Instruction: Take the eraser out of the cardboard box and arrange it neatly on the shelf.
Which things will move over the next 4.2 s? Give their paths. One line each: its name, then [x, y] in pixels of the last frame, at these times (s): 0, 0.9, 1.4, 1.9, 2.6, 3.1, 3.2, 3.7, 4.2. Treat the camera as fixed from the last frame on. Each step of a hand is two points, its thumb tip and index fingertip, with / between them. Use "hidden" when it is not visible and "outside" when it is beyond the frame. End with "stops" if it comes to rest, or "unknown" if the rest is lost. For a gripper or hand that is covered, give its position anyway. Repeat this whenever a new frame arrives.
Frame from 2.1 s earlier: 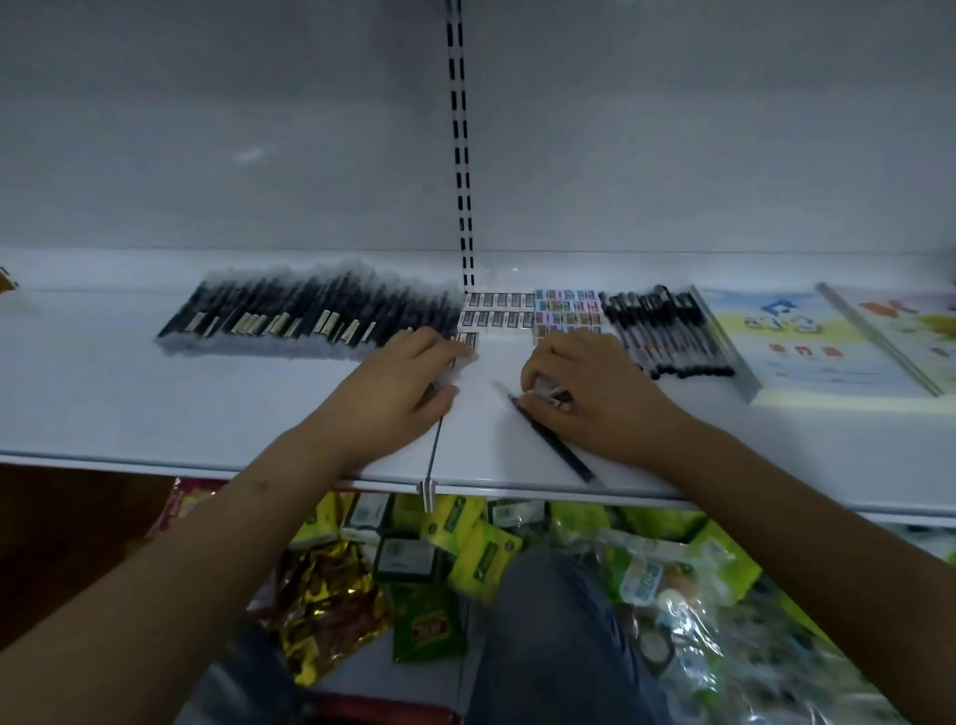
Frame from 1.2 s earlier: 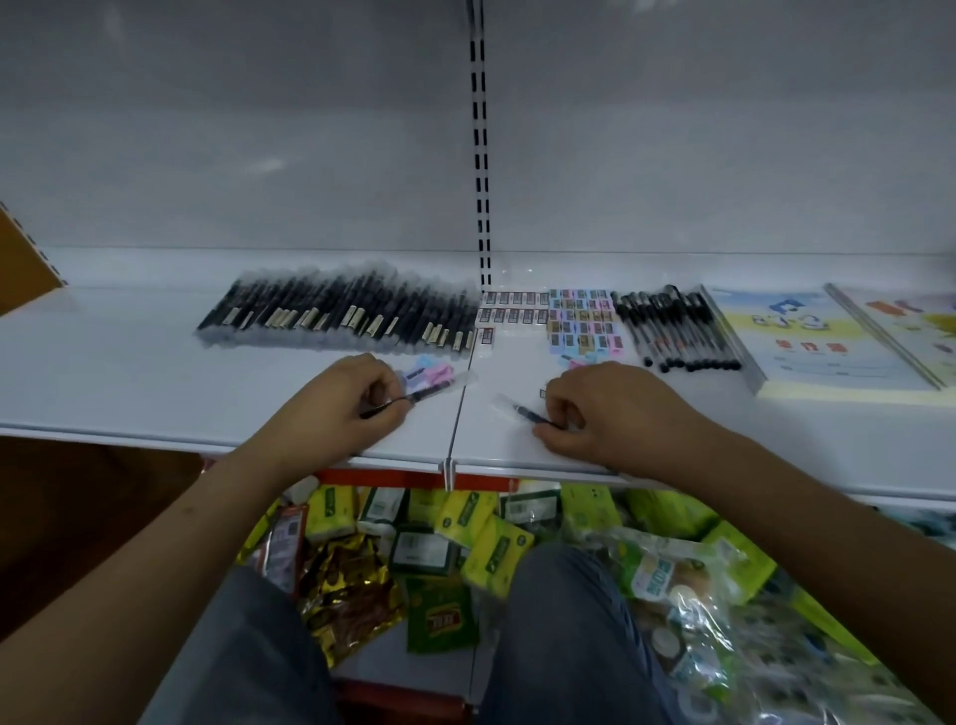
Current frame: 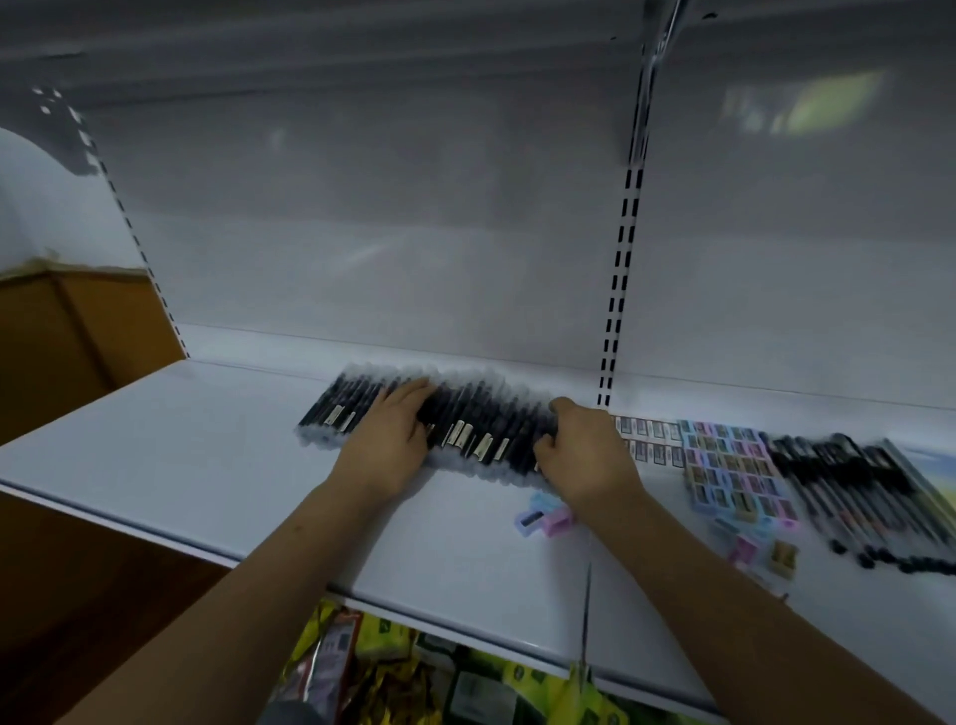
white sleeved eraser: [725, 586] [725, 586] [639, 476] [637, 483] [627, 479] stops
white sleeved eraser: hidden [779, 609] [714, 485] [665, 488] [648, 483] stops
lavender pencil sharpener: [529, 522] [529, 522] [529, 522] [529, 522] [529, 522] [534, 519] [542, 525] [634, 575] [632, 570]
pink pencil sharpener: [556, 522] [556, 522] [556, 522] [556, 522] [556, 522] [573, 526] [597, 516] [680, 549] [686, 550]
blue pencil sharpener: [544, 504] [544, 504] [544, 504] [544, 504] [544, 504] [544, 504] [566, 517] [564, 520] [562, 523]
left hand: [414, 422]/[429, 382] [694, 578]/[704, 535] [631, 472]/[645, 446] [627, 489]/[626, 452] [585, 469]/[595, 450] [546, 534]/[551, 514] [562, 543]/[568, 519] [653, 568]/[635, 533] [580, 538]/[587, 534]
right hand: [555, 429]/[552, 422] [772, 590]/[752, 537] [711, 458]/[694, 453] [650, 503]/[645, 469] [630, 469]/[640, 453] [577, 525]/[583, 517] [600, 521]/[608, 510] [680, 574]/[688, 549] [782, 570]/[778, 552]

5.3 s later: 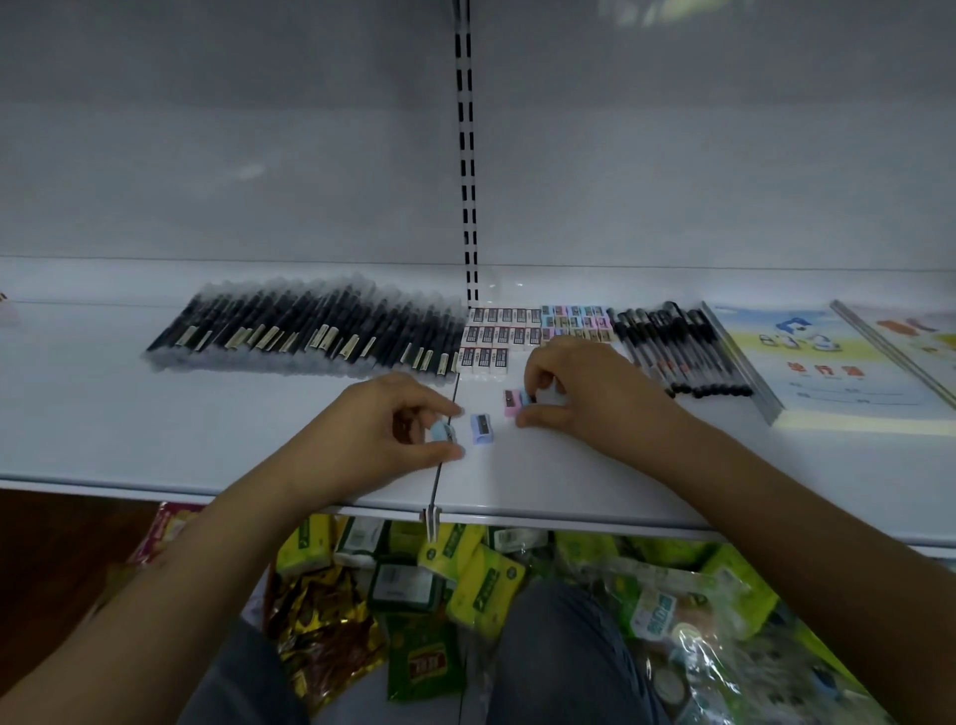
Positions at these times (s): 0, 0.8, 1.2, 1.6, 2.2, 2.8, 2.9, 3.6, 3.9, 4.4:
lavender pencil sharpener: [481, 429] [500, 413] [532, 369] [534, 382] [547, 387] [552, 381] [556, 381] [569, 385] [569, 385] hidden
pink pencil sharpener: [512, 402] [614, 341] [610, 372] [598, 359] [588, 389] [572, 384] [574, 385] [585, 386] [585, 386] hidden
blue pencil sharpener: [439, 432] [481, 412] [517, 370] [517, 382] [531, 386] [542, 380] [542, 377] [553, 386] [553, 386] hidden
blue pencil sharpener: [526, 398] [628, 341] [625, 372] [612, 360] [604, 386] [604, 386] [604, 386] [603, 386] [603, 386] hidden
left hand: [463, 451]/[467, 412] [515, 428]/[513, 402] [546, 383]/[539, 357] [546, 394]/[541, 370] [554, 398]/[552, 374] [557, 388]/[567, 378] [550, 383]/[565, 372] [534, 402]/[560, 377] [532, 403]/[558, 379] [581, 394]/[569, 387]
right hand: [511, 418]/[531, 396] [610, 362]/[608, 337] [607, 386]/[603, 366] [591, 373]/[590, 348] [587, 401]/[581, 381] [577, 392]/[582, 382] [563, 397]/[583, 391] [639, 367]/[648, 364] [610, 368]/[625, 367] [596, 395]/[605, 381]

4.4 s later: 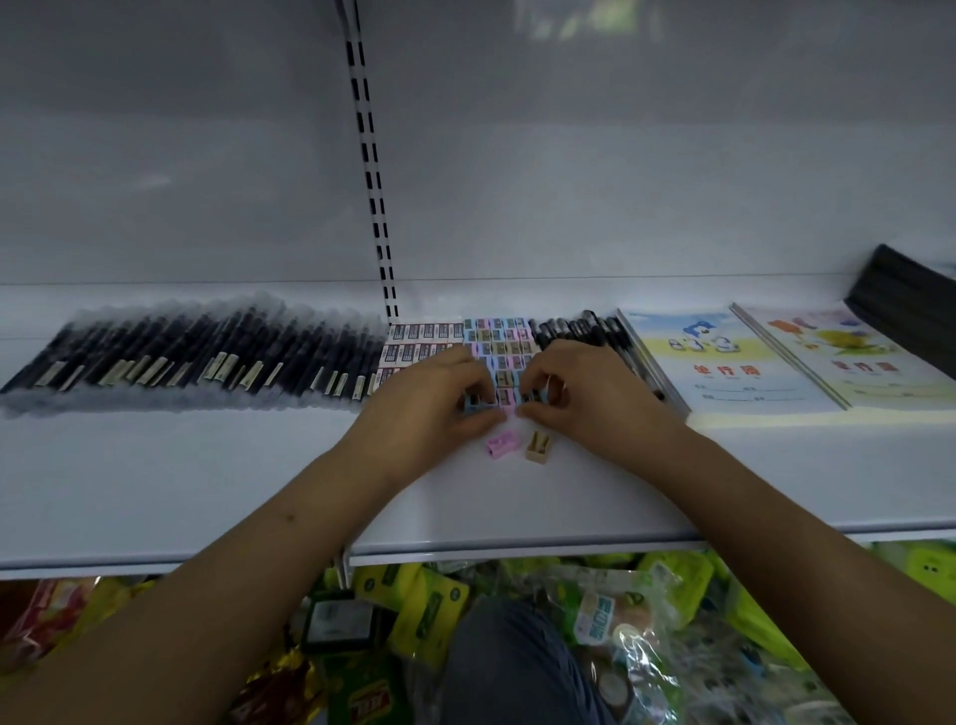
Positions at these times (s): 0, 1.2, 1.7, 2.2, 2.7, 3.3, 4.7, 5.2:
pink pencil sharpener: [503, 444] [487, 437] [496, 446] [466, 429] [476, 417] hidden hidden hidden
tan pencil sharpener: [539, 445] [542, 435] [537, 432] [503, 437] [495, 410] hidden hidden hidden
left hand: [501, 411]/[489, 404] [493, 410]/[476, 435] [504, 454]/[501, 434] [474, 443]/[480, 418] [474, 436]/[476, 421] [136, 533]/[143, 477] unknown
right hand: [517, 410]/[526, 395] [524, 447]/[517, 424] [529, 449]/[517, 411] [501, 410]/[498, 407] [490, 429]/[498, 416] [303, 385]/[313, 359] outside outside

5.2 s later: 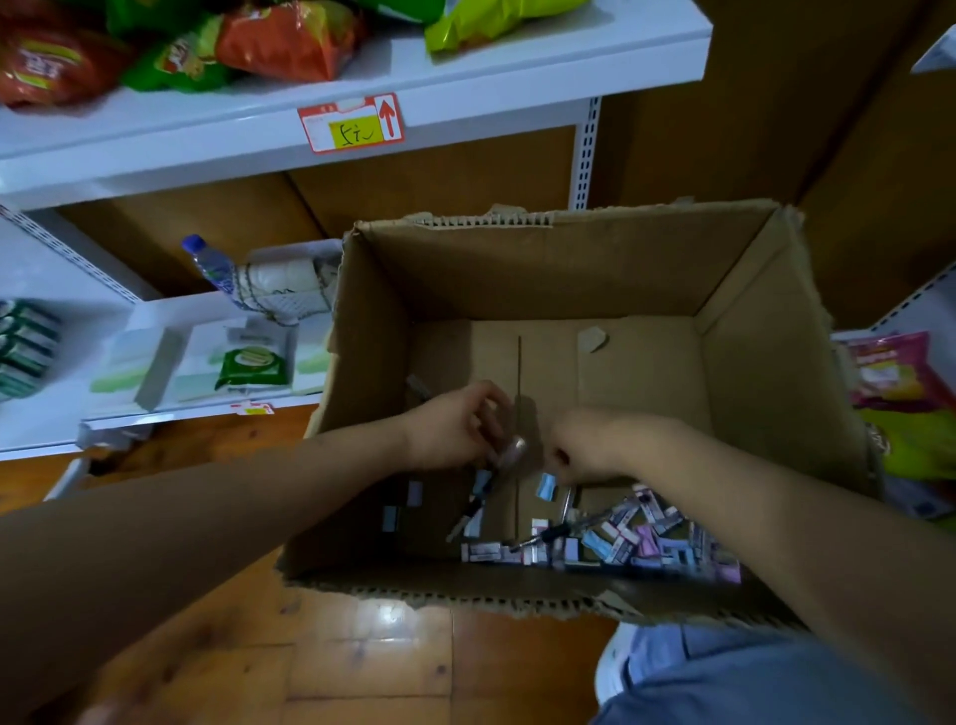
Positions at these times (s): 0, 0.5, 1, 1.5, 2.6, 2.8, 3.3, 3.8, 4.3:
open cardboard box: [568, 416] [568, 416] [568, 416] [568, 416] [529, 399] [535, 397] [540, 398] [537, 395] [555, 401]
left hand: [491, 449]/[511, 410] [479, 545]/[515, 505] [480, 552]/[517, 531] [472, 549]/[488, 538] [637, 558]/[701, 522] [629, 556]/[680, 506] [629, 544]/[689, 528] [600, 560]/[653, 525] [582, 541]/[614, 510]
right hand: [556, 475]/[563, 473] [538, 512]/[519, 478] [541, 551]/[519, 507] [532, 557]/[528, 556] [650, 314]/[674, 330] [640, 316]/[663, 330] [630, 314]/[665, 324] [625, 317]/[648, 332] [628, 321]/[662, 337]

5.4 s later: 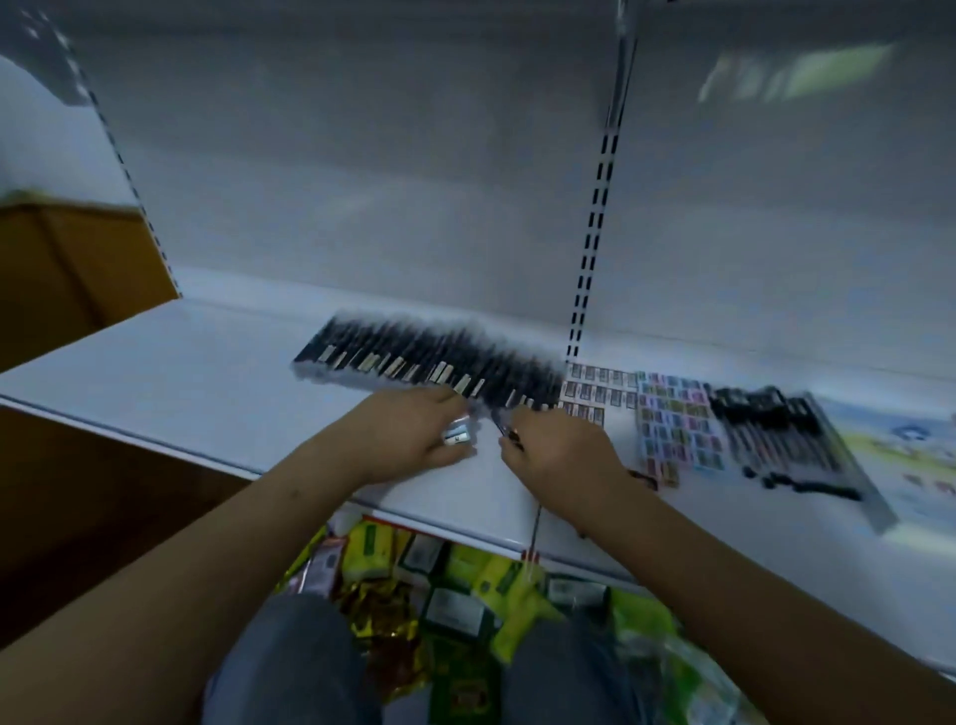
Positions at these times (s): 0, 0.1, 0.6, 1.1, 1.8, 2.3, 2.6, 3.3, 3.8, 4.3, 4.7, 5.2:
clear gel pen with black cap: [511, 435] [494, 432] [531, 472] [524, 476] [498, 461] [474, 435] [479, 414] [727, 404] hidden hidden hidden hidden
clear gel pen with black cap: [639, 478] [624, 475] [588, 446] [551, 417] [505, 455] [476, 428] [483, 408] [743, 398] hidden hidden hidden hidden
black pen with frosted cap: hidden hidden [405, 442] [410, 430] [413, 428] [411, 427] [408, 421] hidden hidden hidden hidden hidden
white sleeved eraser: hidden hidden hidden [527, 453] [527, 453] [527, 453] [527, 453] [527, 453] [527, 453] [527, 453] [527, 453] [568, 413]
blue pencil sharpener: hidden hidden [547, 447] [596, 459] stops
left hand: [474, 445]/[467, 412] [470, 445]/[459, 415] [424, 448]/[417, 427] [426, 433]/[416, 434] [422, 433]/[412, 435] [424, 433]/[415, 434] [418, 425]/[411, 430] [488, 360]/[498, 324] [516, 376]/[519, 343] [520, 374]/[518, 339] [510, 449]/[518, 424] [562, 425]/[581, 406]
right hand: [505, 427]/[516, 433] [499, 442]/[511, 440] [501, 457]/[510, 418] [567, 426]/[577, 431] [501, 482]/[496, 435] [483, 439]/[506, 441] [485, 421]/[512, 447] [754, 418]/[764, 401] [749, 427]/[751, 386] [710, 415]/[728, 378] [604, 444]/[589, 406] [587, 416]/[586, 395]

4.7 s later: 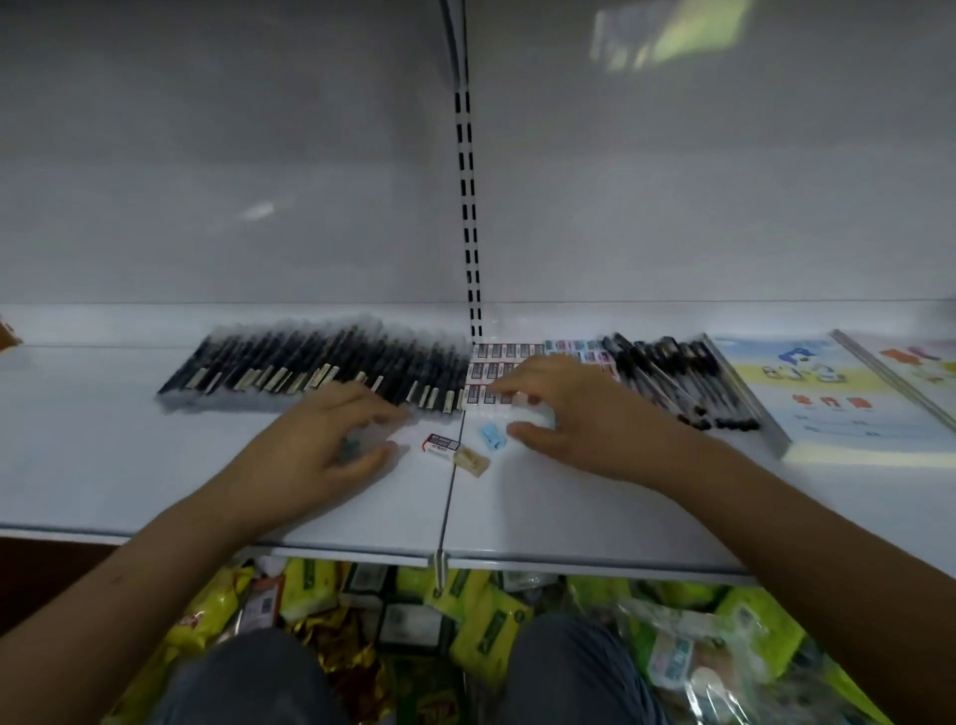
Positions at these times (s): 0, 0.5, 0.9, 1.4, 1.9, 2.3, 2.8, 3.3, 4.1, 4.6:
white sleeved eraser: [441, 445] [471, 395] [511, 393] [511, 393] [511, 393] [511, 393] [511, 393] [511, 393] [511, 393] hidden
tan pencil sharpener: [471, 460] [471, 460] [471, 460] [471, 460] [471, 460] [471, 460] [535, 424] [516, 467] [512, 468] hidden
blue pencil sharpener: [491, 435] [491, 435] [491, 435] [491, 435] [491, 435] [504, 436] [625, 407] [555, 482] [550, 480] hidden
blue pencil sharpener: [347, 449] [347, 449] [347, 449] [347, 449] [347, 449] [347, 449] [347, 449] [347, 449] [349, 444] [407, 423]
blue pencil sharpener: hidden [280, 443] [280, 443] [280, 443] [280, 443] [280, 443] [280, 443] [280, 443] [274, 442] [277, 416]
left hand: [400, 446]/[414, 416] [462, 409]/[479, 385] [490, 398]/[500, 375] [490, 406]/[498, 392] [478, 406]/[494, 393] [480, 430]/[475, 419] [544, 435]/[542, 411] [523, 481]/[530, 452] [298, 451]/[296, 408] [295, 419]/[289, 416]
right hand: [506, 421]/[488, 383] [483, 394]/[483, 373] [528, 358]/[538, 367] [530, 361]/[547, 354] [518, 396]/[512, 391] [491, 463]/[475, 434] [626, 423]/[618, 399] [563, 500]/[559, 480] [338, 446]/[348, 414] [398, 429]/[396, 414]

